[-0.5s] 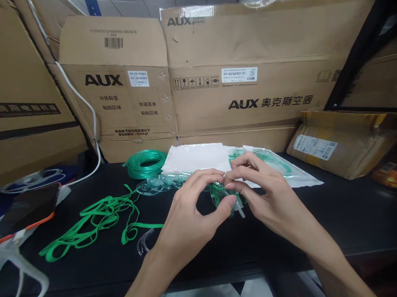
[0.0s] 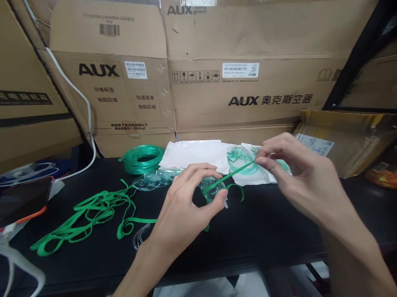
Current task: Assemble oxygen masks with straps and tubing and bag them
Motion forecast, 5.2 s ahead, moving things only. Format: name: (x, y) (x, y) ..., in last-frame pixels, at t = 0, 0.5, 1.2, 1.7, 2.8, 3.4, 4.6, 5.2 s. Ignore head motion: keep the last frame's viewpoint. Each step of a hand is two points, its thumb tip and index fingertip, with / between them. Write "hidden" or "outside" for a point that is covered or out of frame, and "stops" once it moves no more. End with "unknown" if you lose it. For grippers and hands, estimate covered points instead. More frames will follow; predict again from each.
clear oxygen mask: (214, 190) (212, 192) (229, 177) (252, 193) (241, 171) (234, 185) (233, 202) (216, 196)
green elastic strap: (231, 175) (230, 175) (217, 192) (232, 228) (229, 208) (231, 200) (218, 190) (209, 190)
left hand: (221, 190)/(222, 181) (220, 188)/(225, 183) (204, 168)/(207, 168) (229, 211)/(243, 207) (217, 186)/(224, 185) (213, 188)/(221, 187) (221, 193)/(231, 179) (218, 192)/(220, 187)
right hand: (256, 158)/(259, 166) (245, 162)/(247, 167) (233, 201)/(223, 162) (260, 229)/(241, 175) (247, 200)/(238, 161) (235, 209)/(229, 174) (228, 187)/(229, 189) (228, 183)/(228, 187)

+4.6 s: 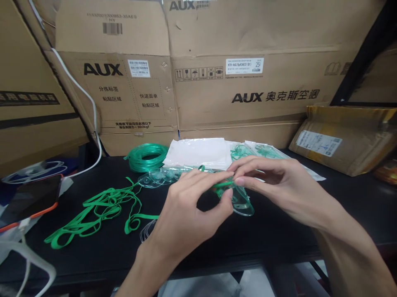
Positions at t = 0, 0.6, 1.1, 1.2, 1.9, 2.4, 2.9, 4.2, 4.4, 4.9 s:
clear oxygen mask: (239, 198) (221, 193) (214, 189) (213, 189) (208, 181) (218, 176) (226, 174) (240, 174) (242, 172) (248, 167)
green elastic strap: (223, 186) (215, 187) (226, 175) (229, 173) (223, 176) (214, 152) (210, 161) (217, 194) (228, 195) (228, 183)
left hand: (226, 189)/(236, 176) (224, 189)/(226, 184) (215, 185)/(217, 179) (213, 184)/(215, 178) (210, 184)/(215, 171) (215, 169)/(211, 169) (221, 176)/(218, 169) (212, 180)/(221, 175) (228, 190)/(238, 187) (160, 157)/(158, 157)
right hand: (234, 183)/(235, 186) (234, 179)/(234, 184) (251, 166)/(254, 170) (258, 161)/(261, 163) (242, 175)/(244, 177) (231, 168)/(240, 162) (216, 184)/(219, 172) (231, 183)/(219, 164) (230, 179)/(221, 159) (235, 178)/(229, 159)

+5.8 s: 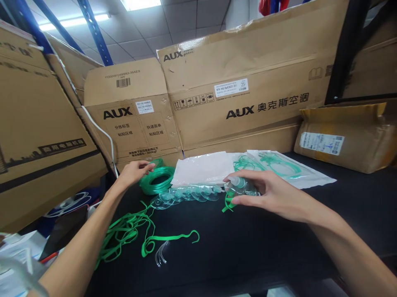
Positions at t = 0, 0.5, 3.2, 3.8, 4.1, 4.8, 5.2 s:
clear oxygen mask: (242, 187) (242, 188) (258, 258) (272, 214) (278, 176) (254, 201) (245, 208)
green elastic strap: (229, 201) (229, 201) (248, 212) (246, 208) (254, 187) (254, 219) (242, 225)
coil of green tubing: (151, 167) (131, 148) (231, 244) (234, 239) (225, 228) (224, 228) (220, 229)
left hand: (157, 164)/(151, 170) (125, 138)/(122, 139) (220, 245)/(226, 249) (208, 257)/(225, 258) (219, 257)/(220, 246) (217, 240)/(220, 245) (217, 210)/(221, 212)
right hand: (231, 201)/(223, 182) (232, 200)/(223, 181) (265, 269)/(240, 256) (258, 236)/(251, 216) (251, 193)/(254, 171) (241, 211)/(237, 191) (234, 221)/(230, 209)

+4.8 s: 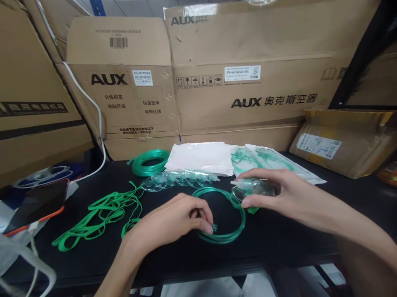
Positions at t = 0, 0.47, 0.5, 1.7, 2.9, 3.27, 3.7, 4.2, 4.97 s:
clear oxygen mask: (254, 191) (243, 198) (243, 198) (241, 191) (240, 191) (236, 189) (233, 192) (241, 190) (242, 190)
green elastic strap: (251, 209) (238, 214) (238, 214) (239, 212) (237, 210) (232, 203) (233, 205) (234, 208) (244, 217)
coil of green tubing: (218, 215) (216, 217) (216, 217) (217, 222) (218, 225) stops
left hand: (209, 227)/(212, 231) (214, 197)/(217, 200) (213, 197)/(217, 200) (217, 193)/(220, 197) (212, 191)/(218, 199) (215, 193)/(215, 209) (218, 196)/(216, 214) (215, 191)/(220, 203) (215, 190)/(220, 191)
right hand: (241, 200)/(236, 181) (231, 210)/(226, 197) (230, 209)/(226, 198) (230, 197)/(227, 192) (227, 197)/(222, 189) (226, 201)/(218, 182) (232, 204)/(221, 187) (228, 201)/(223, 183) (228, 197)/(233, 202)

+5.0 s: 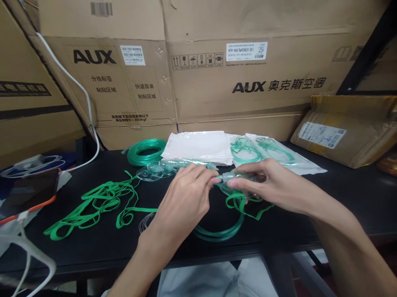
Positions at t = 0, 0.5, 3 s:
clear oxygen mask: (242, 179) (238, 177) (298, 185)
green elastic strap: (243, 206) (238, 199) (281, 189)
coil of green tubing: (216, 215) (217, 216) (299, 221)
left hand: (213, 179)/(218, 180) (211, 178)/(218, 183) (261, 222)/(253, 251)
right hand: (227, 186)/(231, 191) (223, 185)/(222, 175) (293, 201)/(266, 191)

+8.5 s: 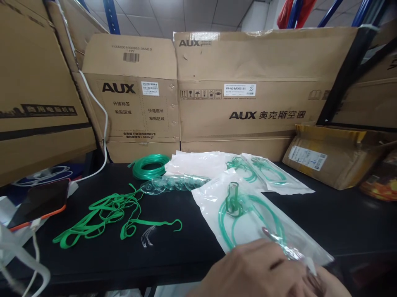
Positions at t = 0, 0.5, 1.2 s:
clear oxygen mask: (234, 200) (250, 184) (270, 163)
coil of green tubing: (251, 224) (266, 200) (284, 171)
white and clear plastic bag: (257, 224) (274, 202) (295, 174)

